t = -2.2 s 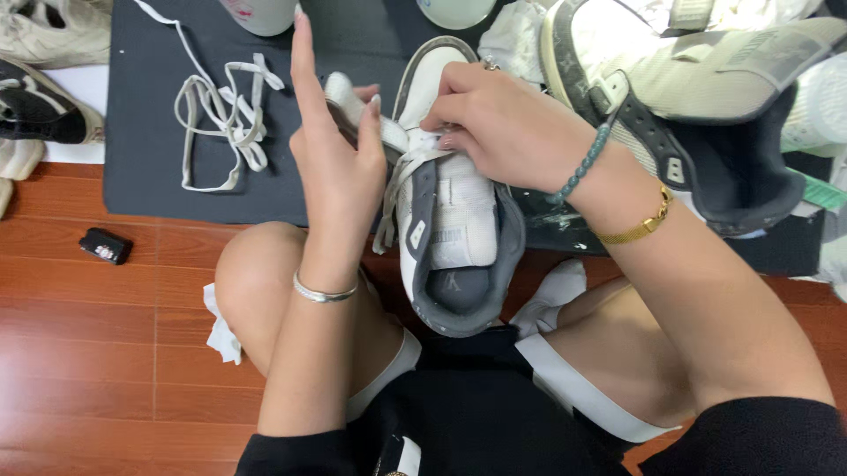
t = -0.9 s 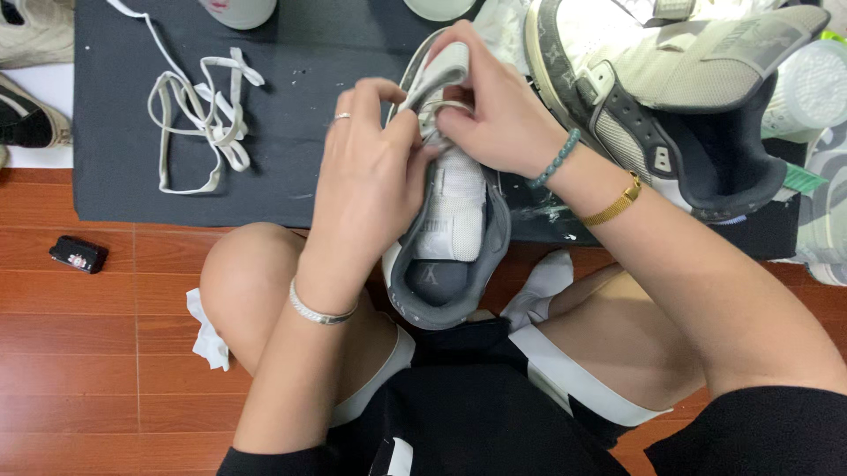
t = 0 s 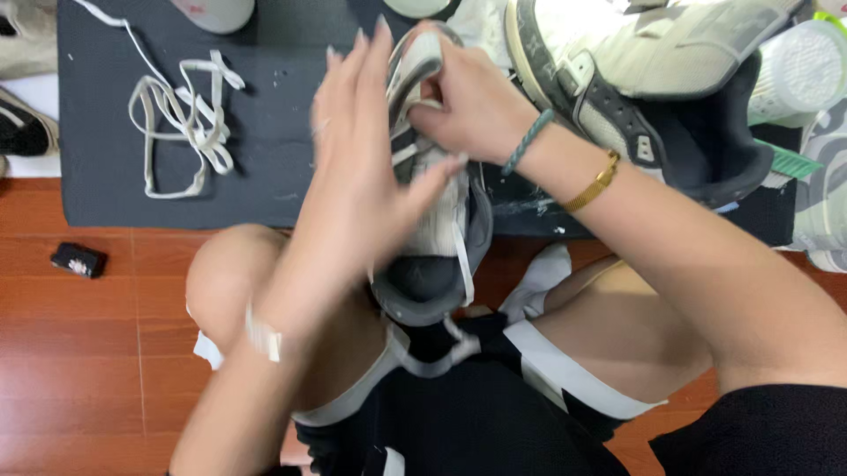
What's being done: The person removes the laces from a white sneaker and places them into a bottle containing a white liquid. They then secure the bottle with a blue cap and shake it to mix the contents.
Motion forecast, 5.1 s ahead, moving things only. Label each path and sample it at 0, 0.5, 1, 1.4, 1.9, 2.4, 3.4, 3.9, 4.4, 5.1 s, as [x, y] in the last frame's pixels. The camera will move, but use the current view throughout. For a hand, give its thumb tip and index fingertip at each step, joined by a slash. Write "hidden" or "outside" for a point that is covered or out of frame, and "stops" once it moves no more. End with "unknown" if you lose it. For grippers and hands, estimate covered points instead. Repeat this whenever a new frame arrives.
white and grey sneaker: [437, 205] [444, 188] [445, 184] stops
white shoelace: [430, 148] [447, 139] [490, 114] [493, 127] [484, 117] [545, 92] [489, 150] [577, 90] [645, 91] [500, 137]
left hand: [446, 172]/[380, 59] [468, 162]/[452, 59] [468, 154]/[451, 70] [458, 123]/[468, 74] [445, 95]/[453, 60] [443, 98]/[453, 67] [449, 104]/[457, 87] [444, 100]/[450, 64] [443, 100]/[451, 69] [444, 100]/[452, 77]
right hand: [415, 104]/[409, 61] [460, 80]/[463, 22] outside [520, 119]/[548, 59] [508, 97]/[516, 131] [702, 50]/[674, 85] [482, 135]/[502, 126] [629, 60]/[621, 95] [786, 30]/[725, 86] [497, 135]/[504, 129]

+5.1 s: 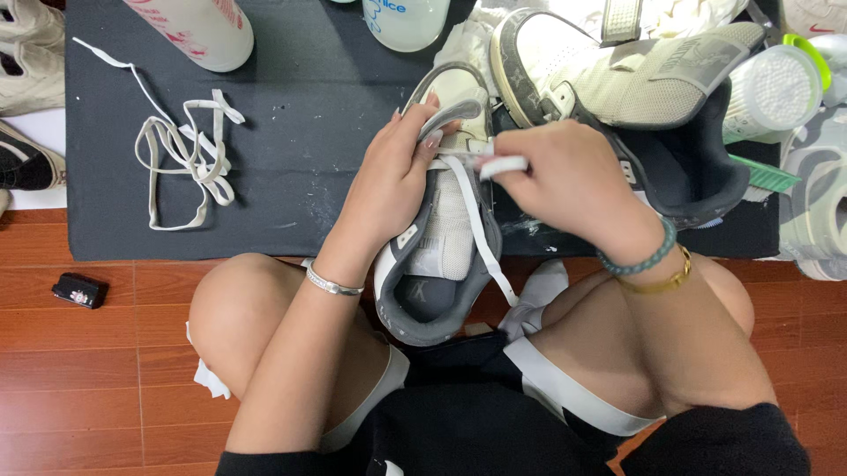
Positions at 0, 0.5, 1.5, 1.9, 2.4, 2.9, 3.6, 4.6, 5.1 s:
white and grey sneaker: [443, 209] [440, 205] [444, 209] [444, 208] [446, 210] [433, 217] [426, 212] [453, 180] [448, 165]
white shoelace: [492, 165] [641, 95] [540, 145] [687, 59] [738, 41] [564, 198] [183, 114] [168, 163] [168, 163]
left hand: [438, 133]/[445, 111] [433, 132]/[438, 96] [440, 135]/[447, 104] [435, 137]/[442, 106] [434, 131]/[440, 89] [497, 234]/[497, 88] [259, 119]/[220, 70] [394, 111]/[386, 105] [332, 123]/[331, 66]
right hand: [490, 165]/[496, 158] [689, 89]/[668, 101] [483, 154]/[511, 157] [621, 76]/[663, 78] outside/[795, 44] [551, 199]/[562, 154] [511, 178]/[489, 146] [506, 168]/[525, 71] [505, 181]/[520, 102]

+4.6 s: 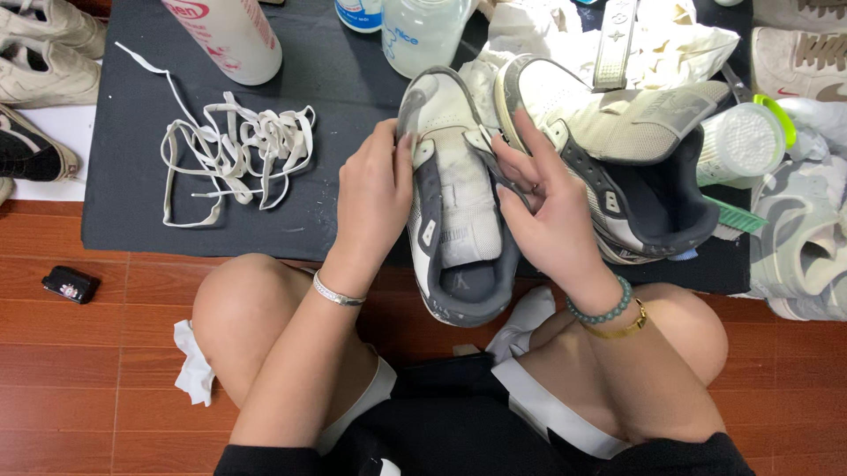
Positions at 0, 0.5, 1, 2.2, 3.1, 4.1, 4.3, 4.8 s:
white and grey sneaker: [457, 198] [454, 184] [470, 202] [457, 221] stops
white plastic bottle with red print: [232, 33] [232, 33] [232, 33] [335, 92] [347, 184] [327, 176] [323, 182] [338, 174]
blue bottle cap: hidden hidden hidden [339, 11] [328, 155] [297, 159] [291, 160] [322, 97]
left hand: [409, 135]/[403, 129] [355, 141]/[360, 92] [264, 128]/[210, 56] [403, 132]/[314, 70] [401, 199]/[345, 138] [392, 206]/[335, 118] [377, 161]/[289, 126] [392, 194]/[360, 123]
right hand: [504, 191]/[525, 110] [504, 202]/[520, 135] [529, 171]/[562, 119] [431, 154]/[460, 8] [322, 183]/[339, 121] [287, 146]/[255, 69] [279, 141]/[259, 43] [306, 128]/[223, 69]

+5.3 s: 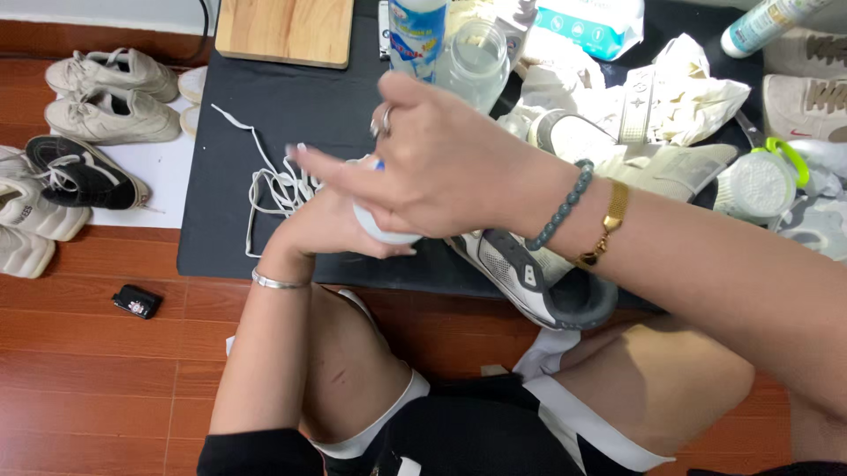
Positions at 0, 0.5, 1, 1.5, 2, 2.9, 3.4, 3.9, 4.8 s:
white shoelace: [304, 182] [304, 182] [304, 182] [304, 182] [331, 176] [335, 147] [348, 133] [407, 40] [472, 65]
white plastic bottle with red print: [384, 222] [386, 217] [397, 207] [399, 216] stops
blue bottle cap: [381, 168] [375, 167] [428, 127] [426, 134] [405, 147] stops
left hand: [404, 252]/[409, 174] [431, 242]/[406, 144] [419, 256]/[407, 157] [390, 290]/[354, 140] [326, 209]/[318, 169] [281, 19]/[313, 32] unknown
right hand: [366, 202]/[298, 152] [363, 194]/[284, 152] [439, 165]/[382, 99] [420, 152]/[428, 126] [445, 132]/[430, 128] [509, 159]/[499, 106] [431, 76]/[423, 38] [468, 88]/[460, 93] outside

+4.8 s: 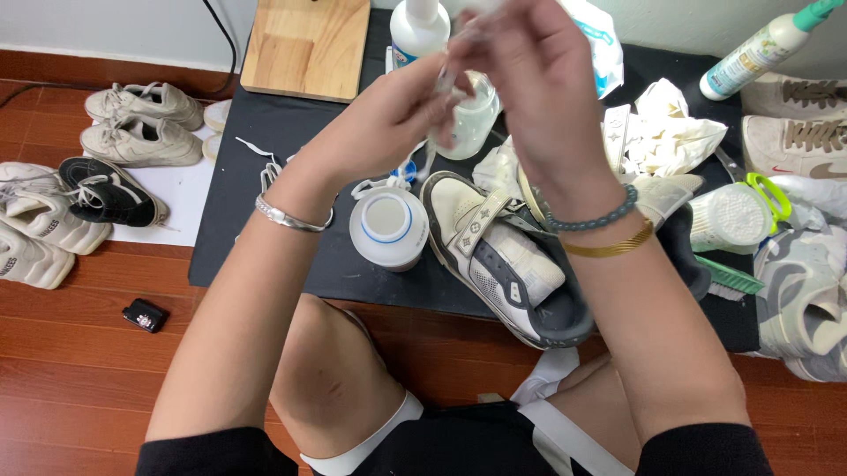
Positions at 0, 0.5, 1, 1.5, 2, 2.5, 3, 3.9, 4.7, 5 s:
white shoelace: [447, 82] [479, 59] [430, 96] [373, 140] [456, 60] [441, 74] [385, 101] [426, 45] [421, 48] [401, 84]
left hand: [460, 107]/[464, 84] [348, 100]/[350, 127] [305, 15]/[318, 48] [457, 12]/[457, 10] [433, 106]/[443, 117] [376, 72]/[390, 108] [394, 35]/[423, 74] [343, 75]/[350, 113] outside/[448, 24] outside/[413, 26]
right hand: [507, 20]/[486, 29] outside/[717, 1] [532, 93]/[524, 90] [418, 59]/[405, 36] outside outside/[544, 15] [396, 90]/[403, 78] outside/[532, 43] [432, 44]/[422, 22] [457, 69]/[439, 17]

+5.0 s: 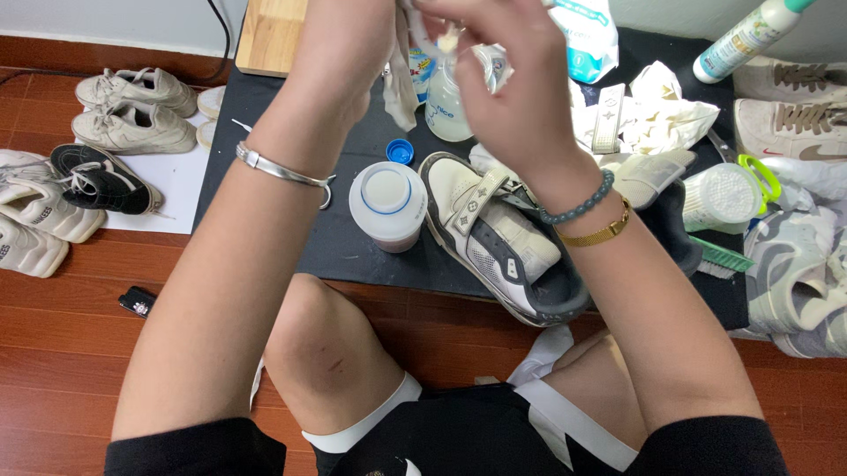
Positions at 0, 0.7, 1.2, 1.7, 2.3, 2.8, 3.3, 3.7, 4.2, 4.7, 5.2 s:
white shoelace: [404, 73] [447, 49] [528, 251] [514, 227] [512, 233] [515, 223] [556, 250] [535, 219] [593, 176] [547, 194] [512, 175]
left hand: outside/[415, 15] [453, 45]/[448, 67] [524, 250]/[529, 274] [511, 187]/[531, 216] [505, 236]/[525, 250] [470, 243]/[489, 237] [487, 283]/[490, 299] [536, 208]/[576, 194] [578, 220]/[611, 184] [513, 164]/[511, 104] [381, 145]/[367, 81]
right hand: [459, 57]/[441, 4] [524, 61]/[540, 46] [656, 90]/[660, 145] [620, 147]/[622, 93] [550, 212]/[548, 207] [589, 158]/[587, 164] [613, 175]/[604, 163] [529, 279]/[508, 264] [570, 243]/[539, 226] [589, 231]/[570, 247] [660, 229]/[623, 242]

